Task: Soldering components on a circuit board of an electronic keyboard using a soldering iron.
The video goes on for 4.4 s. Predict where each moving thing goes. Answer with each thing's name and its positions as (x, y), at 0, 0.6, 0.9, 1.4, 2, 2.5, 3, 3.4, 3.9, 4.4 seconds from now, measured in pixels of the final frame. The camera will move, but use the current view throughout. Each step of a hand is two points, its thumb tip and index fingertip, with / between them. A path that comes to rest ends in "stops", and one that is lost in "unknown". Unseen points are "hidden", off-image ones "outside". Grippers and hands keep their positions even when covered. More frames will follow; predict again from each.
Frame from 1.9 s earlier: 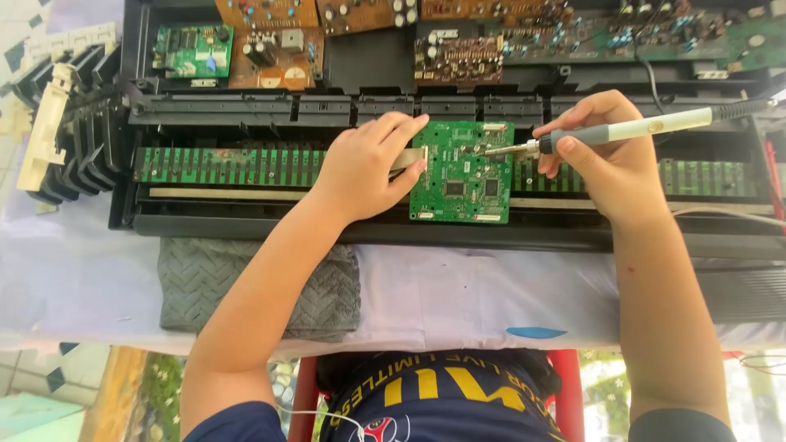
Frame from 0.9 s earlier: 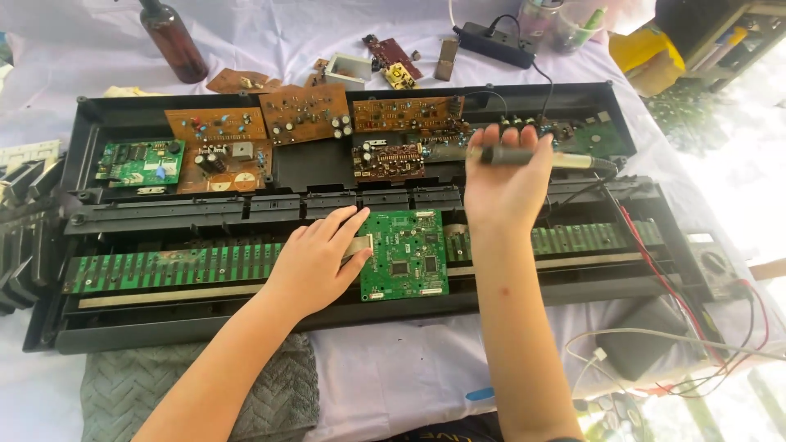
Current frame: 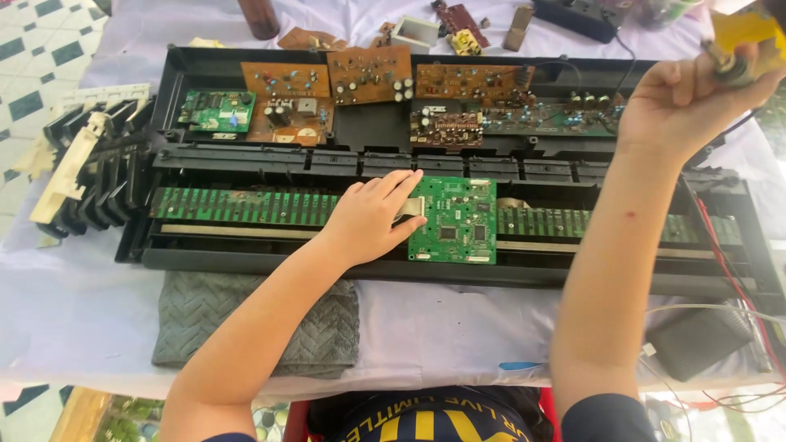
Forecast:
white and grey soldering iron: (733, 68) (587, 176) (543, 199) (529, 233) (548, 262) (563, 156) (565, 189) (550, 213) (561, 211) (562, 206)
right hand: (781, 64)/(740, 58) (582, 160)/(536, 180) (531, 187)/(501, 201) (524, 224)/(490, 240) (549, 257)/(506, 280) (510, 162)/(529, 152) (525, 190)/(527, 198) (510, 213)/(513, 213) (520, 209)/(524, 216) (527, 212)/(530, 218)

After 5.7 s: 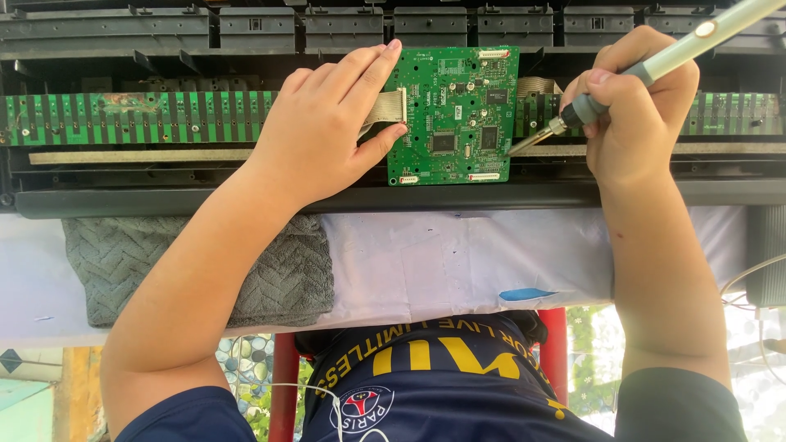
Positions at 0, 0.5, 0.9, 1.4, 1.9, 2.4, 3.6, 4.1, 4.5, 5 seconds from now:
white and grey soldering iron: (653, 69) (630, 79) (649, 72) (632, 74) (644, 67) (640, 70) (664, 68) (680, 59) (665, 62) (675, 51)
right hand: (595, 84)/(604, 99) (574, 96)/(580, 105) (588, 88)/(594, 99) (575, 86)/(577, 98) (586, 71)/(584, 89) (582, 73)/(580, 89) (609, 62)/(604, 89) (635, 42)/(627, 68) (613, 56)/(613, 84) (629, 34)/(619, 64)

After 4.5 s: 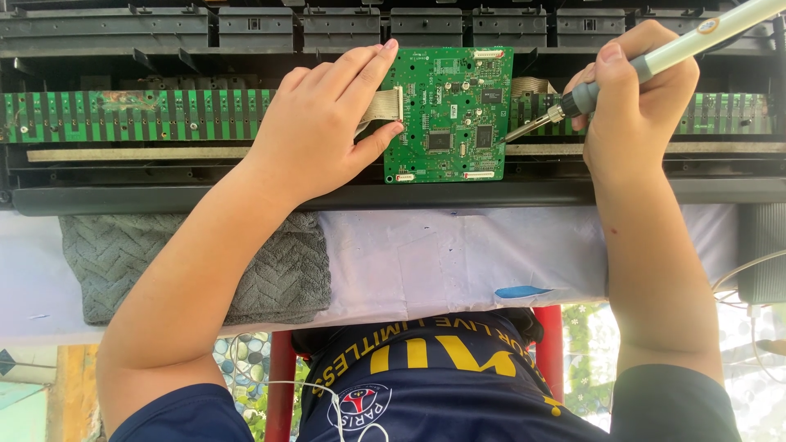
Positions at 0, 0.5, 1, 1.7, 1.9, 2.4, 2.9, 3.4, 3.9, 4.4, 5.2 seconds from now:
white and grey soldering iron: (656, 61) (665, 51) (657, 57) (646, 72) (650, 77) (643, 85) (641, 102) (643, 98) (642, 89) (656, 78) (673, 68)
right hand: (606, 55)/(606, 83) (621, 34)/(612, 63) (611, 38)/(599, 67) (601, 50)/(587, 77) (603, 53)/(593, 80) (598, 60)/(595, 90) (598, 73)/(596, 99) (600, 69)/(597, 95) (595, 64)/(591, 90) (613, 51)/(601, 77) (630, 44)/(615, 71)

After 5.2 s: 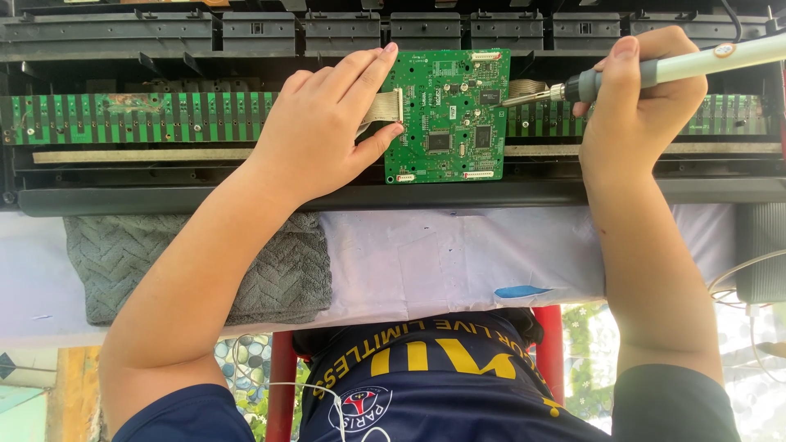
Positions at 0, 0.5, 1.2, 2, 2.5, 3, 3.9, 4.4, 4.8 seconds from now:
white and grey soldering iron: (667, 70) (650, 80) (650, 95) (682, 86) (634, 94) (638, 81) (674, 58) (657, 61) (662, 58)
right hand: (625, 47)/(611, 73) (609, 49)/(595, 75) (613, 63)/(604, 86) (650, 46)/(639, 88) (588, 61)/(588, 79) (592, 48)/(588, 68) (634, 26)/(619, 55) (615, 30)/(606, 49) (619, 26)/(606, 47)

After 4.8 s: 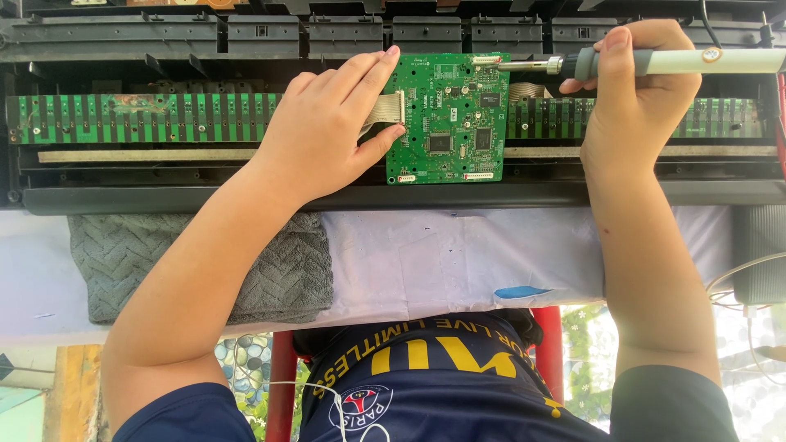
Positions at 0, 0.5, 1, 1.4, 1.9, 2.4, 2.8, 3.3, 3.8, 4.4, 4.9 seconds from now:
white and grey soldering iron: (658, 61) (658, 61) (672, 59) (671, 59) (672, 61) (701, 58) (624, 90) (621, 91) (588, 114) (613, 104) (617, 85)
left hand: (399, 127)/(393, 53) (390, 113)/(391, 55) (387, 112)/(391, 55) (387, 112)/(391, 54) (387, 112)/(391, 55) (388, 111)/(392, 53) (403, 131)/(394, 53) (399, 122)/(394, 53) stops
right hand: (617, 30)/(604, 51) (617, 32)/(605, 52) (635, 25)/(621, 52) (636, 23)/(621, 50) (639, 26)/(620, 49) (673, 27)/(654, 58) (574, 81)/(568, 105) (576, 76)/(564, 97) (534, 111)/(529, 118) (560, 91)/(556, 108) (571, 70)/(562, 88)

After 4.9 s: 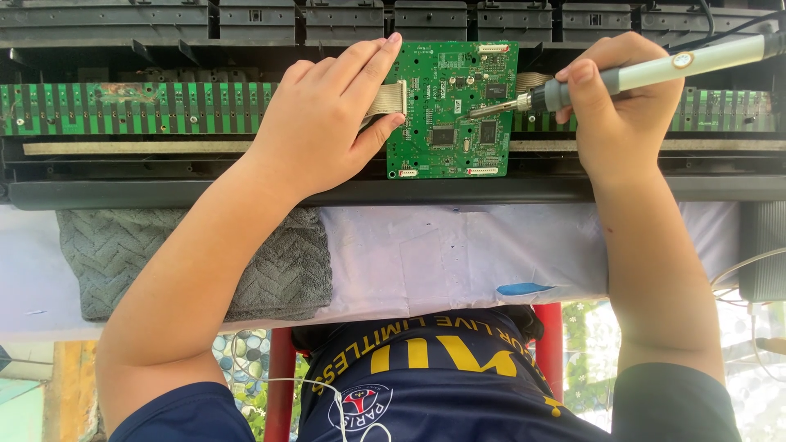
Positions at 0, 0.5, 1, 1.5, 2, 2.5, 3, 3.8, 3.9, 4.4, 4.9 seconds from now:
white and grey soldering iron: (629, 77) (606, 87) (591, 114) (583, 148) (585, 138) (585, 132) (596, 121) (593, 114) (580, 124) (567, 128) (583, 120)
right hand: (581, 61)/(569, 79) (548, 77)/(548, 89) (533, 107)/(530, 108) (522, 133)/(527, 134) (529, 123)/(532, 117) (527, 113)/(533, 116) (540, 98)/(538, 111) (537, 109)/(530, 106) (520, 126)/(512, 118) (505, 133)/(501, 127) (521, 120)/(514, 120)

